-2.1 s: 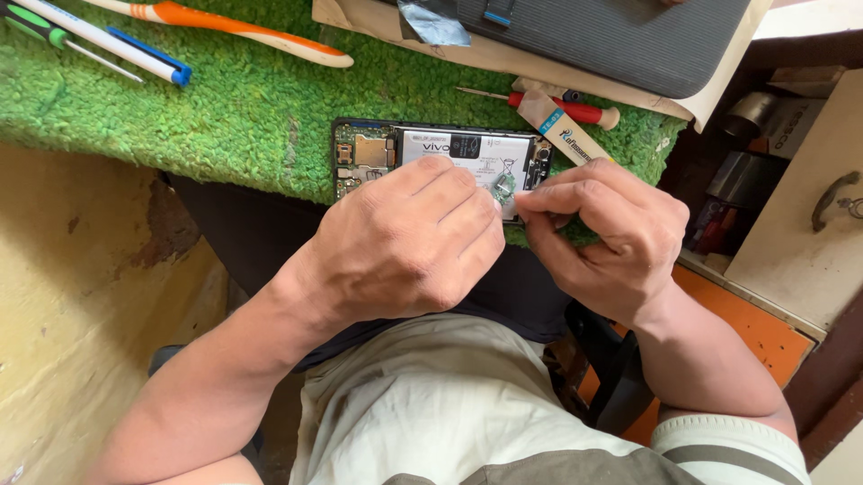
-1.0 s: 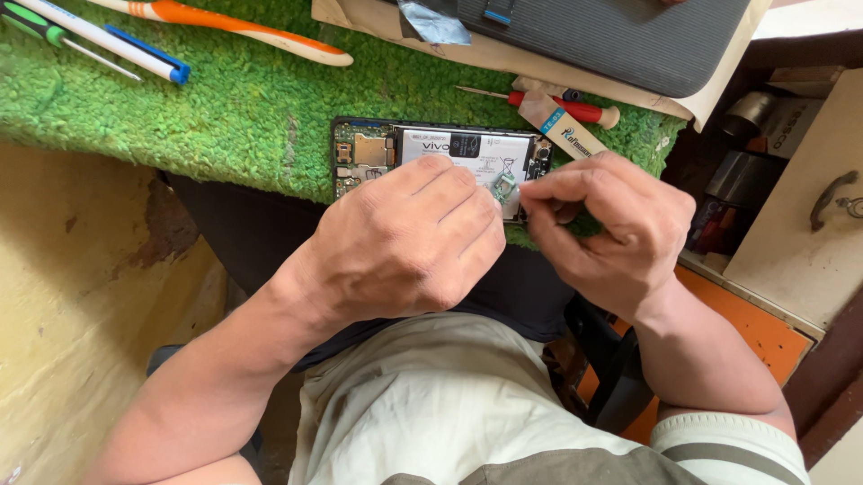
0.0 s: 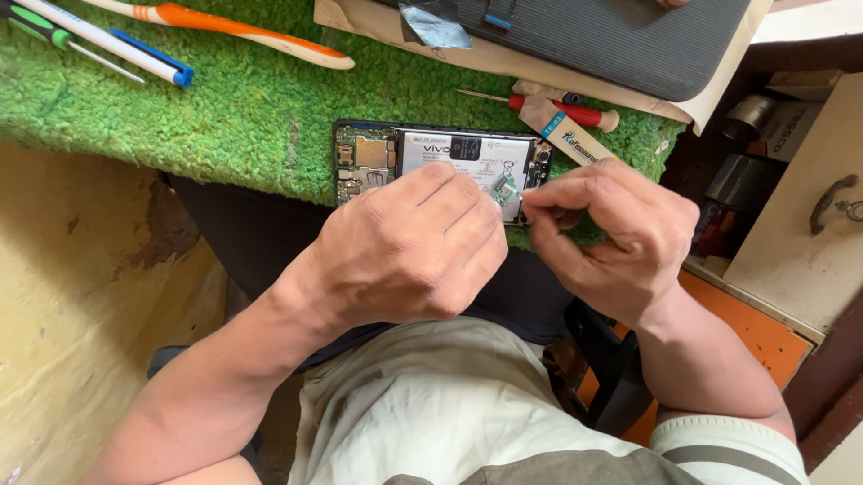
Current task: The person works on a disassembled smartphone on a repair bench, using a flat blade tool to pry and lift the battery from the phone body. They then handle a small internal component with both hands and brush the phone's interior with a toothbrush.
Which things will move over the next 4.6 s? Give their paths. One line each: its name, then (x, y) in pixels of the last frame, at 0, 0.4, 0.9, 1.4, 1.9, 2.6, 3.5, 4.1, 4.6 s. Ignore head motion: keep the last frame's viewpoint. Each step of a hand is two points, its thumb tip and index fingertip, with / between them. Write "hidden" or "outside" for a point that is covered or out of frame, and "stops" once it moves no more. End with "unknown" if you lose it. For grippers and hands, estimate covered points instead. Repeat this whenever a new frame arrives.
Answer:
small green circuit board: (503, 193) (502, 191) (502, 192) (510, 200) (568, 287) (564, 282) (565, 283) stops
left hand: (485, 237)/(474, 228) (483, 239)/(472, 227) (485, 240)/(470, 230) (477, 249)/(478, 221) (506, 311)/(541, 293) (573, 296)/(567, 268) (557, 303)/(552, 274) (552, 300)/(548, 282) (526, 325)/(550, 298)
right hand: (532, 200)/(541, 194) (537, 195)/(543, 189) (534, 196)/(539, 192) (592, 159)/(610, 144) (602, 272)/(573, 272) (587, 263)/(578, 270) (599, 272)/(571, 272) (585, 268)/(601, 260) (583, 273)/(601, 255)

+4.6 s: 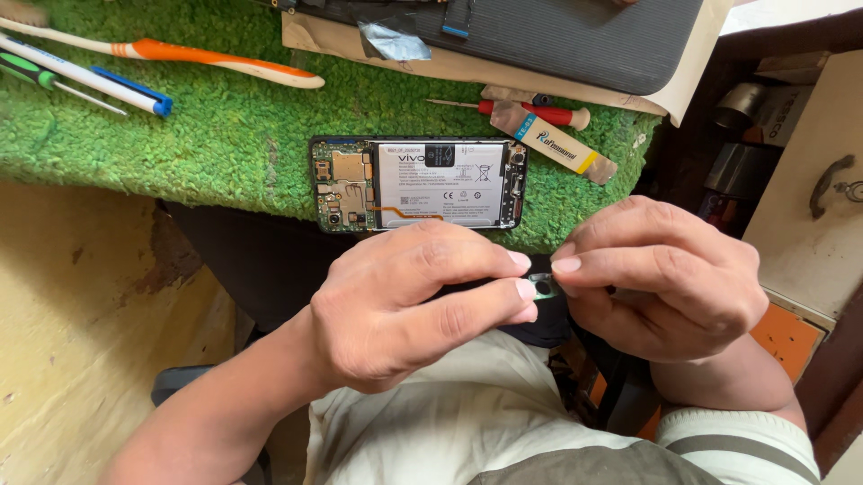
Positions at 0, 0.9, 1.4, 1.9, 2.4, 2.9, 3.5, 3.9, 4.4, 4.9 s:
small green circuit board: (539, 286) (516, 220) (515, 226) (515, 230) (516, 231) (515, 235) (517, 240) (519, 242) (517, 239) (508, 220)
left hand: (501, 323)/(519, 294) (498, 234)/(496, 214) (506, 245)/(498, 228) (505, 253)/(502, 237) (507, 253)/(504, 237) (506, 257)/(502, 242) (507, 261)/(504, 243) (507, 263)/(504, 245) (509, 259)/(505, 243) (494, 232)/(489, 218)
right hand: (561, 270)/(574, 250) (544, 217)/(546, 205) (541, 223)/(541, 210) (545, 226)/(540, 213) (544, 227)/(542, 213) (542, 227)/(539, 216) (544, 227)/(540, 221) (543, 232)/(539, 223) (539, 227)/(534, 219) (551, 200)/(554, 187)

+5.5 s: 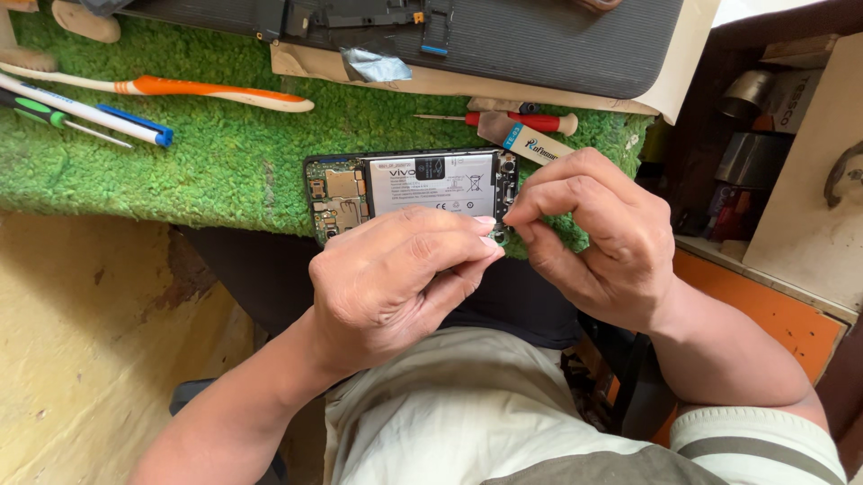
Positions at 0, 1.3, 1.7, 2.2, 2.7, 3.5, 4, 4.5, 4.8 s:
small green circuit board: (498, 234) (496, 239) (523, 278) (484, 237) (448, 200) (445, 190) (432, 196) (424, 204) (419, 209)
orange and white toothbrush: (162, 85) (162, 85) (162, 85) (162, 85) (162, 85) (162, 85) (162, 85) (151, 95) (481, 142)
left hand: (493, 252)/(482, 238) (488, 261)/(482, 252) (496, 301)/(497, 287) (481, 469)/(517, 476) (442, 213)/(434, 205) (440, 208)/(433, 205) (431, 217)/(421, 214) (427, 217)/(417, 210) (429, 212)/(418, 186)
right hand: (525, 220)/(524, 211) (526, 222)/(533, 213) (560, 153)/(566, 151) (571, 146)/(588, 136) (567, 135)/(577, 116) (509, 172)/(513, 144) (462, 171)/(449, 170) (149, 72)/(195, 73) (487, 161)/(475, 131)

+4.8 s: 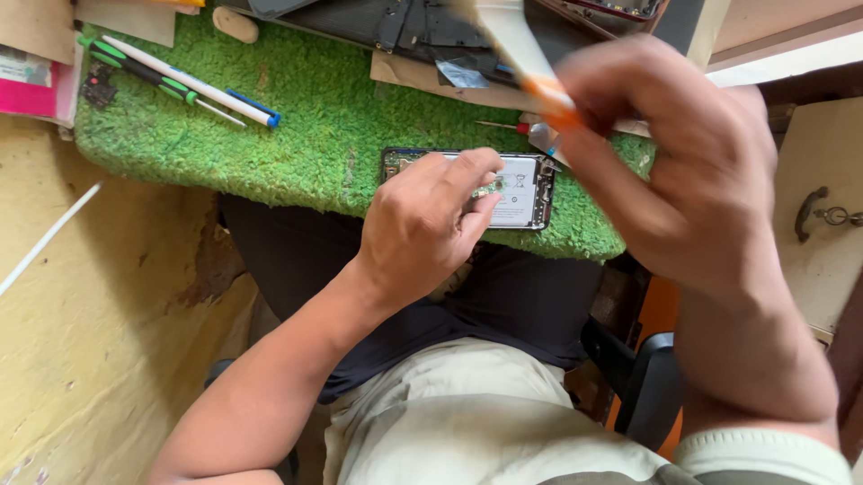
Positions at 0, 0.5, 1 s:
small green circuit board: (488, 189) (498, 174) (501, 171)
orange and white toothbrush: (566, 121) (577, 253) (573, 239)
left hand: (492, 195)/(494, 166) (500, 228)/(496, 179) (481, 256)/(483, 176)
right hand: (572, 134)/(569, 109) (577, 260)/(571, 210) (572, 246)/(558, 190)

